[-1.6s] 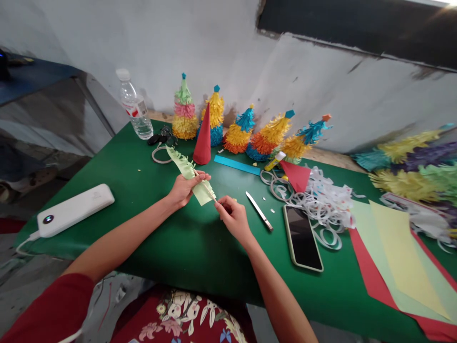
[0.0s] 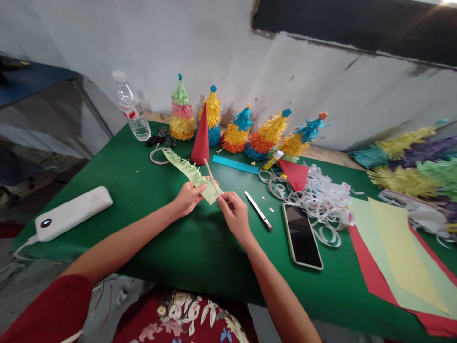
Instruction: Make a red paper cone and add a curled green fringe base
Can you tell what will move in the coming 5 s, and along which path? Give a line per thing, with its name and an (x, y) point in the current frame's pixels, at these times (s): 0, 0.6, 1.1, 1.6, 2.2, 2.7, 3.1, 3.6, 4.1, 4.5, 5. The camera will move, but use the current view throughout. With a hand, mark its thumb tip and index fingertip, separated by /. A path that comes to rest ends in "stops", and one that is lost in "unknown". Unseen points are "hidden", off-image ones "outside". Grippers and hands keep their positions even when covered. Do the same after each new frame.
light green fringed paper strip: (193, 173) (184, 168) (183, 168) (178, 169) (182, 168) (181, 168) (179, 169) (187, 172) (185, 169) (182, 166) (178, 167)
thin wooden stick: (214, 182) (217, 190) (216, 190) (214, 193) (211, 196) (210, 196) (219, 185) (216, 189) (217, 184) (214, 190) (215, 191)
left hand: (209, 183)/(212, 177) (198, 175)/(202, 168) (200, 174)/(202, 169) (200, 171)/(196, 173) (200, 177)/(201, 168) (200, 175)/(199, 170) (198, 174)/(198, 169) (205, 190)/(210, 176) (205, 183)/(206, 169) (201, 180)/(205, 172) (202, 177)/(202, 173)
right hand: (219, 197)/(218, 201) (224, 198)/(222, 205) (223, 198)/(221, 205) (220, 200)/(223, 207) (218, 203)/(220, 213) (215, 205)/(220, 212) (222, 201)/(224, 207) (216, 196)/(212, 197) (218, 197)/(215, 200) (221, 199)/(219, 204) (222, 197)/(217, 205)

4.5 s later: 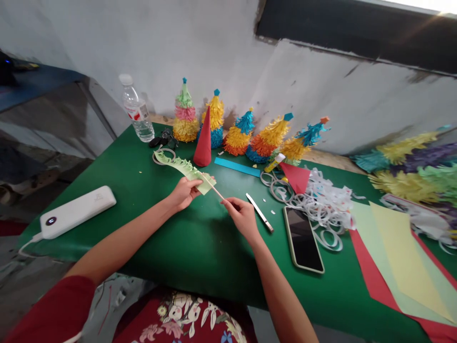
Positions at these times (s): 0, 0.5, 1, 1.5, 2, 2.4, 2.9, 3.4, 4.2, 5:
light green fringed paper strip: (185, 168) (181, 169) (180, 167) (181, 166) (184, 166) (184, 165) (182, 164) (193, 174) (184, 166) (178, 167)
left hand: (204, 181)/(207, 174) (205, 179)/(204, 175) (207, 176)/(201, 177) (206, 178)/(204, 176) (205, 179)/(205, 174) (203, 181)/(204, 173) (202, 178)/(202, 169) (212, 193)/(216, 182) (204, 183)/(209, 177) (209, 178)/(201, 178)
right hand: (223, 200)/(221, 205) (224, 199)/(219, 206) (223, 200)/(218, 207) (221, 201)/(218, 207) (218, 205)/(220, 213) (218, 206)/(220, 209) (226, 205)/(230, 210) (213, 199)/(212, 201) (223, 199)/(222, 204) (223, 200)/(219, 204)

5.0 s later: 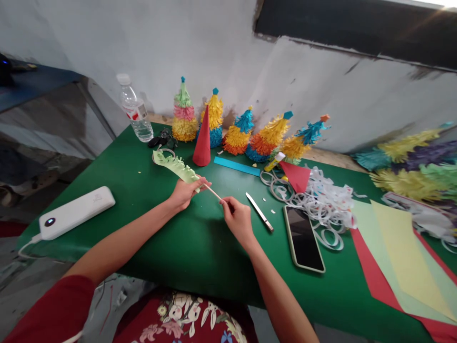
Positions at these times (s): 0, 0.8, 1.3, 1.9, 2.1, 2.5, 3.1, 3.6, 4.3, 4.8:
thin wooden stick: (215, 194) (215, 198) (214, 199) (212, 196) (214, 193) (216, 195) (216, 198) (215, 199) (215, 200) (235, 185)
left hand: (208, 178)/(200, 178) (206, 182)/(207, 174) (204, 183)/(205, 173) (207, 182)/(208, 178) (209, 185)/(209, 179) (208, 188)/(211, 179) (211, 185)/(207, 182) (210, 189)/(209, 182) (209, 192)/(208, 181) (200, 180)/(202, 171)
right hand: (223, 200)/(219, 204) (221, 203)/(222, 212) (221, 208)/(222, 211) (219, 205)/(222, 211) (221, 203)/(222, 208) (222, 201)/(223, 208) (220, 203)/(220, 208) (219, 203)/(219, 208) (217, 203)/(218, 209) (238, 195)/(240, 204)

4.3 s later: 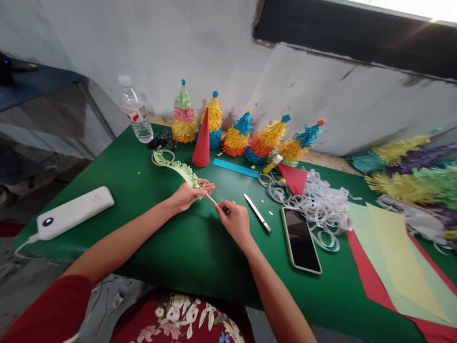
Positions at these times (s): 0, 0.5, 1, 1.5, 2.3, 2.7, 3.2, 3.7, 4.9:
light green fringed paper strip: (181, 170) (181, 170) (188, 174) (204, 186) (227, 183) (226, 194) (249, 213) (251, 221) (253, 222)
thin wooden stick: (214, 201) (234, 187) (243, 200) stops
left hand: (208, 193)/(207, 182) (199, 180)/(201, 172) (199, 176)/(210, 177) (187, 168)/(192, 168) (189, 167)/(185, 167) (202, 177)/(200, 176) (209, 185)/(212, 188) (211, 192)/(214, 196) (211, 193)/(213, 196)
right hand: (216, 204)/(217, 210) (237, 196)/(238, 205) (222, 203)/(222, 193) (237, 198)/(234, 199) (273, 193)/(270, 197) (233, 191)/(229, 184) (212, 188)/(207, 185) (214, 191)/(210, 193) (216, 193)/(211, 196)

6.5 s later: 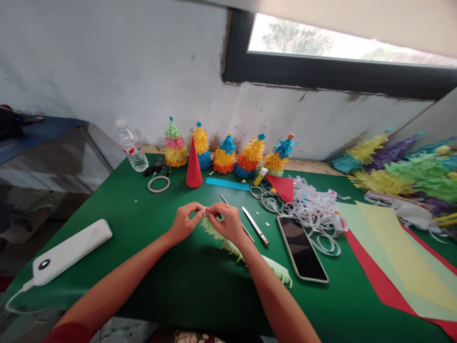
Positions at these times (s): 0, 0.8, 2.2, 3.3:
light green fringed paper strip: (240, 254) (240, 254) (230, 242) (206, 221)
white tape backing strip: hidden hidden (211, 207) (441, 302)
left hand: (204, 210)/(205, 215) (204, 210)/(203, 216) (198, 201)/(197, 207) (178, 186)/(176, 187)
right hand: (207, 210)/(204, 212) (207, 212)/(205, 215) (215, 201)/(217, 206) outside

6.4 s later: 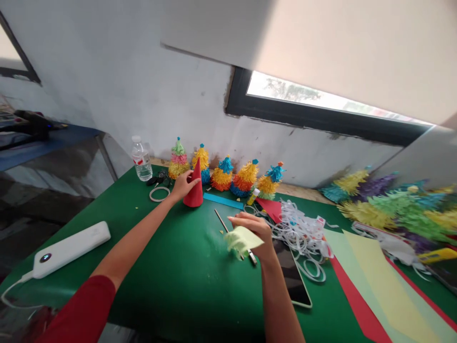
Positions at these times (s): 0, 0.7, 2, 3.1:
light green fringed paper strip: hidden (200, 236) (209, 233) (213, 230)
red paper cone: (194, 188) (188, 207) stops
left hand: (200, 179)/(198, 175) (174, 208)/(176, 202) (180, 225)/(178, 227) (180, 217)/(181, 218)

